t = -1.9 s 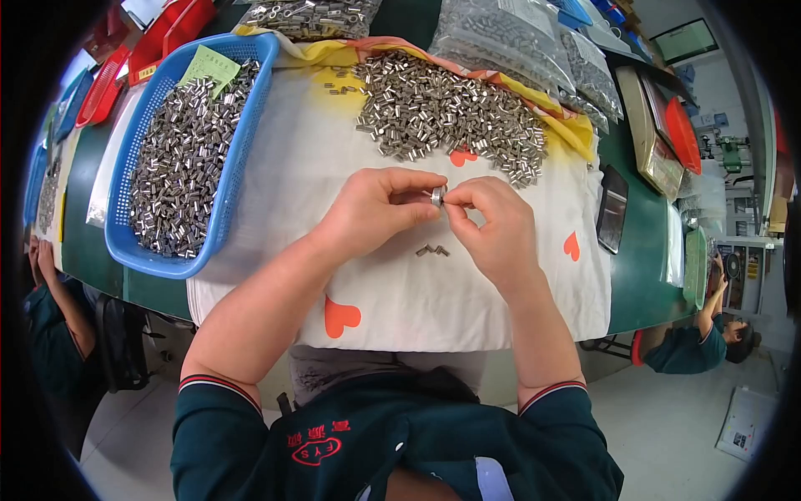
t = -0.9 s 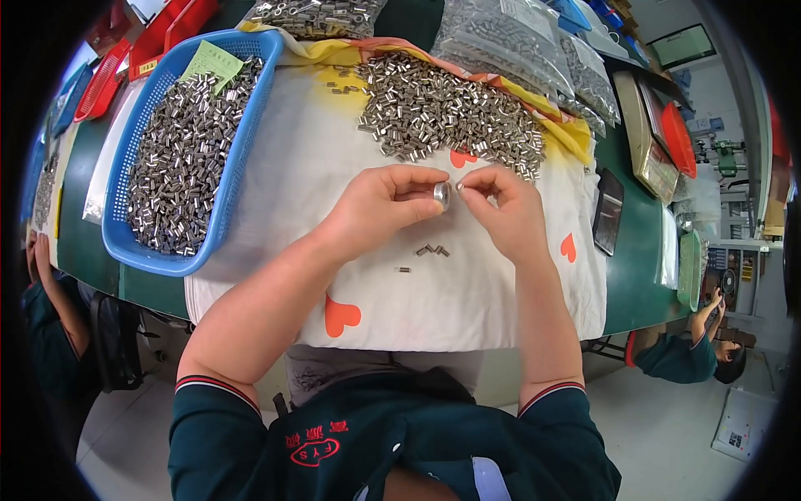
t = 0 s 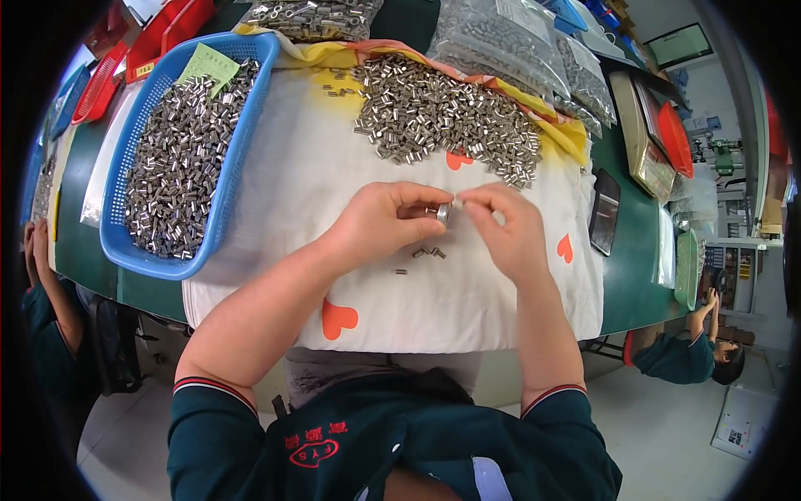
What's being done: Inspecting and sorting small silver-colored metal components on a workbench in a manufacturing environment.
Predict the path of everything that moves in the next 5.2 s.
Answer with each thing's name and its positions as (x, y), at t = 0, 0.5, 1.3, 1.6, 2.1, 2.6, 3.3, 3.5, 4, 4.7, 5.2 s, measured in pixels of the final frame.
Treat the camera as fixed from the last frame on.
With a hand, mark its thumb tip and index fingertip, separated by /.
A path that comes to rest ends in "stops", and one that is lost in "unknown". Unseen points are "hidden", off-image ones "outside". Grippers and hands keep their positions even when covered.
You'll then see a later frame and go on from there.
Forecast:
round silver ring gauge: (443, 213) (441, 201) (438, 205) (442, 208) (448, 274) (446, 277) (443, 204) (440, 200) (440, 207) (443, 224) (441, 205)
small silver metal sleeve: hidden hidden hidden hidden hidden hidden (469, 187) (452, 206) (447, 208) hidden hidden
left hand: (439, 227)/(447, 198) (436, 219)/(446, 191) (430, 218)/(440, 194) (435, 218)/(444, 195) (435, 281)/(455, 267) (433, 290)/(453, 268) (434, 222)/(447, 195) (432, 215)/(441, 184) (434, 221)/(443, 195) (435, 241)/(449, 214) (434, 217)/(442, 191)
right hand: (472, 201)/(468, 194) (467, 181)/(466, 179) (455, 213)/(456, 207) (459, 224)/(455, 217) (391, 151)/(387, 132) (450, 152)/(447, 141) (483, 187)/(482, 178) (464, 210)/(464, 200) (456, 215)/(457, 208) (469, 193)/(474, 188) (456, 215)/(457, 205)

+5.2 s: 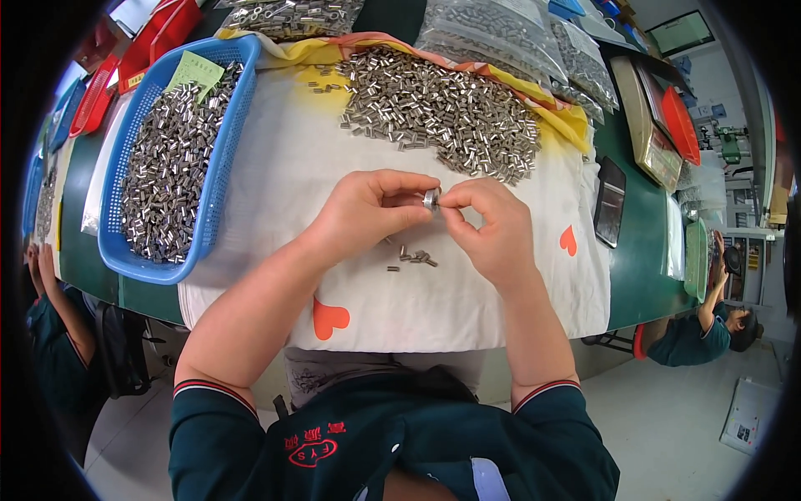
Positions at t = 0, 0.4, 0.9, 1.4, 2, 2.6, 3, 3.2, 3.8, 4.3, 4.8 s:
round silver ring gauge: (432, 199) (432, 208) (435, 208) (428, 195) (431, 214) (427, 192) (428, 198) (428, 192) (438, 217) (429, 195) (434, 214)
left hand: (424, 212)/(432, 185) (426, 220)/(435, 194) (423, 228)/(435, 201) (421, 207)/(430, 181) (427, 226)/(438, 201) (423, 208)/(430, 182) (422, 213)/(428, 185) (422, 206)/(431, 180) (430, 233)/(439, 206) (422, 210)/(431, 184) (428, 229)/(436, 204)
right hand: (447, 209)/(447, 198) (449, 215)/(451, 207) (451, 168)/(451, 167) (446, 207)/(446, 198) (453, 197)/(454, 191) (452, 198)/(449, 193) (449, 206)/(445, 197) (449, 206)/(441, 191) (459, 170)/(461, 165) (445, 208)/(446, 200) (455, 205)/(455, 196)

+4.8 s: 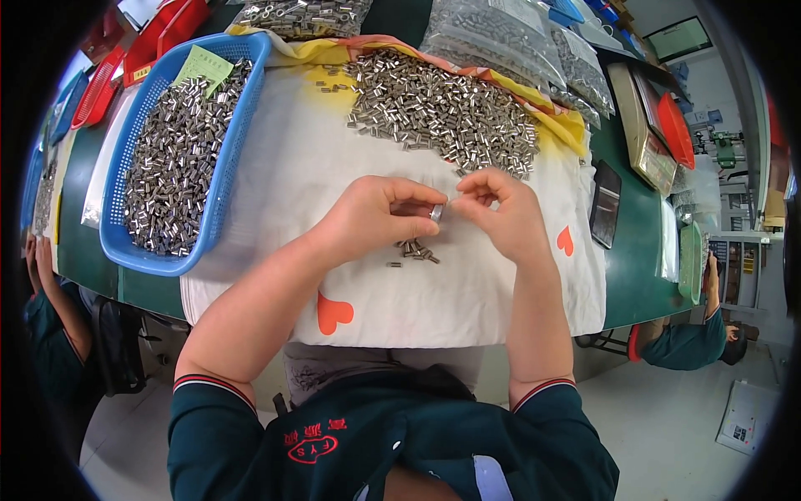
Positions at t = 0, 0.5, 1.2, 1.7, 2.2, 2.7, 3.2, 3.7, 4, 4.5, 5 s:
round silver ring gauge: (437, 213) (431, 192) (432, 206) (431, 198) (431, 192) (430, 192) (439, 224) (431, 187) (431, 194) (436, 210) (433, 198)
small silver metal sleeve: hidden hidden hidden hidden hidden hidden hidden (452, 182) (439, 197) hidden hidden
left hand: (431, 227)/(439, 203) (426, 205)/(434, 179) (426, 218)/(431, 194) (426, 212)/(433, 186) (424, 203)/(431, 177) (424, 203)/(431, 179) (430, 236)/(440, 211) (427, 202)/(434, 177) (424, 206)/(431, 180) (432, 224)/(439, 202) (429, 213)/(436, 189)
right hand: (458, 204)/(457, 195) (461, 188)/(460, 184) (449, 211)/(450, 203) (465, 179)/(468, 175) (444, 201)/(446, 192) (448, 201)/(447, 195) (461, 161)/(460, 155) (459, 186)/(455, 178) (447, 205)/(447, 198) (458, 198)/(460, 189) (462, 172)/(464, 171)

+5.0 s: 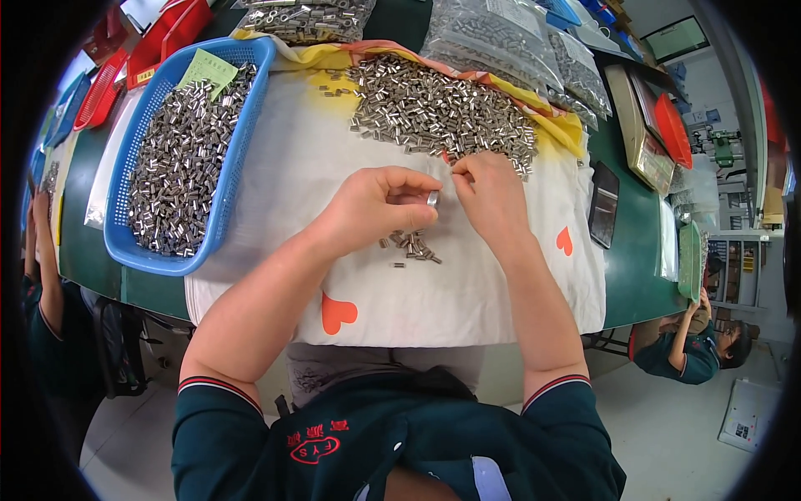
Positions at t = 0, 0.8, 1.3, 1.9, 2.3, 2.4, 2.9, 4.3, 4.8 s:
round silver ring gauge: (433, 199) (432, 199) (435, 206) (430, 194) (434, 206) (438, 216) (432, 198) (425, 194) (419, 198)
left hand: (429, 214)/(436, 191) (426, 214)/(432, 190) (430, 221)/(437, 198) (425, 209)/(430, 184) (433, 221)/(439, 198) (435, 228)/(440, 206) (429, 213)/(435, 190) (420, 207)/(423, 180) (415, 210)/(419, 184)
right hand: (461, 174)/(463, 173) (448, 209)/(451, 201) (459, 161)/(455, 157) (447, 203)/(446, 196) (452, 206)/(453, 199) (469, 190)/(472, 184) (464, 173)/(464, 172) (443, 207)/(445, 197) (439, 206)/(442, 201)

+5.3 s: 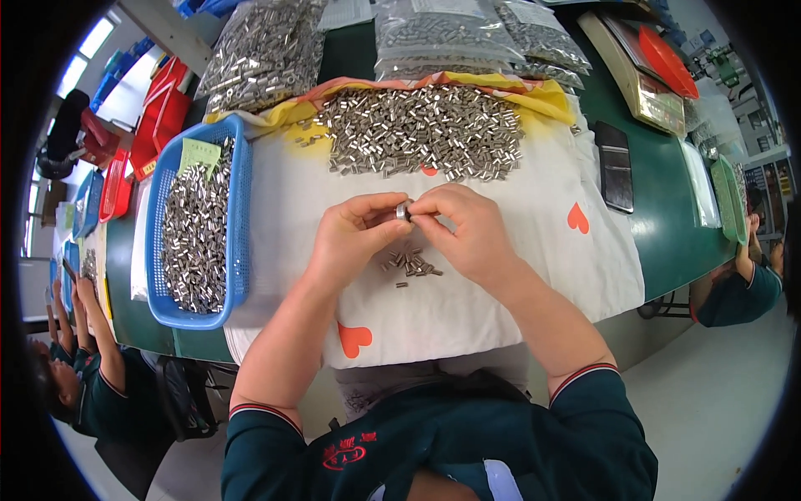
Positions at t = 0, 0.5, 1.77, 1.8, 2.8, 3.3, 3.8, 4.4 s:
round silver ring gauge: (404, 212) (467, 237) (505, 238) (503, 240) (436, 251) (411, 210) (416, 212) (418, 215)
small silver metal sleeve: (411, 214) (479, 243) hidden hidden hidden hidden hidden hidden
small silver metal sleeve: hidden hidden hidden hidden hidden (439, 182) (418, 213) (419, 217)
left hand: (405, 226)/(404, 198) (464, 247)/(465, 223) (503, 242)/(505, 220) (500, 245)/(504, 223) (432, 270)/(437, 242) (409, 227)/(416, 196) (413, 230)/(415, 201) (415, 233)/(417, 203)
right hand: (420, 219)/(420, 211) (490, 252)/(493, 243) (588, 186)/(589, 196) (593, 170)/(595, 177) (467, 182)/(465, 177) (452, 194)/(451, 192) (429, 217)/(427, 212) (430, 223)/(427, 217)

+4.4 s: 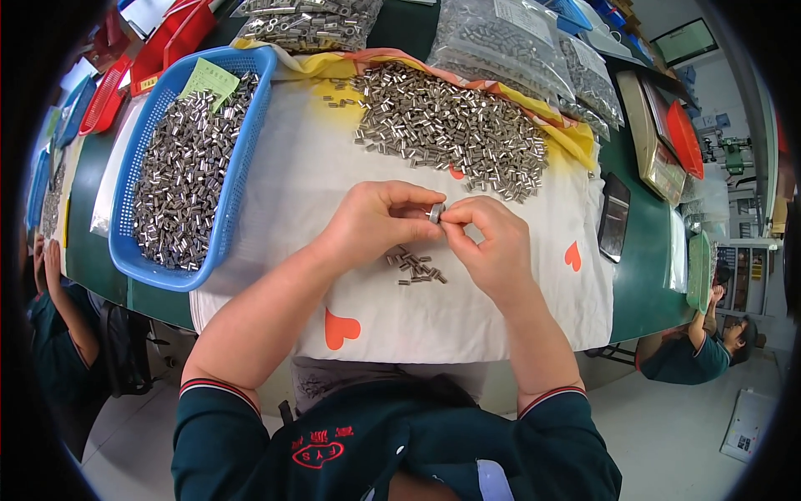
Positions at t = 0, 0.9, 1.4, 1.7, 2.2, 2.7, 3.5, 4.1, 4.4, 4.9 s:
left hand: (431, 232)/(437, 201) (434, 246)/(445, 216) (434, 228)/(442, 200) (435, 233)/(440, 204) (433, 230)/(436, 204) (433, 221)/(440, 194) (437, 237)/(444, 210) (434, 238)/(441, 208) (432, 229)/(439, 200) (434, 234)/(439, 207)
right hand: (450, 225)/(451, 219) (468, 202)/(466, 194) (452, 221)/(452, 212) (454, 225)/(454, 218) (452, 224)/(451, 214) (454, 215)/(453, 205) (453, 223)/(456, 210) (474, 193)/(475, 188) (461, 210)/(460, 204) (451, 224)/(454, 216)

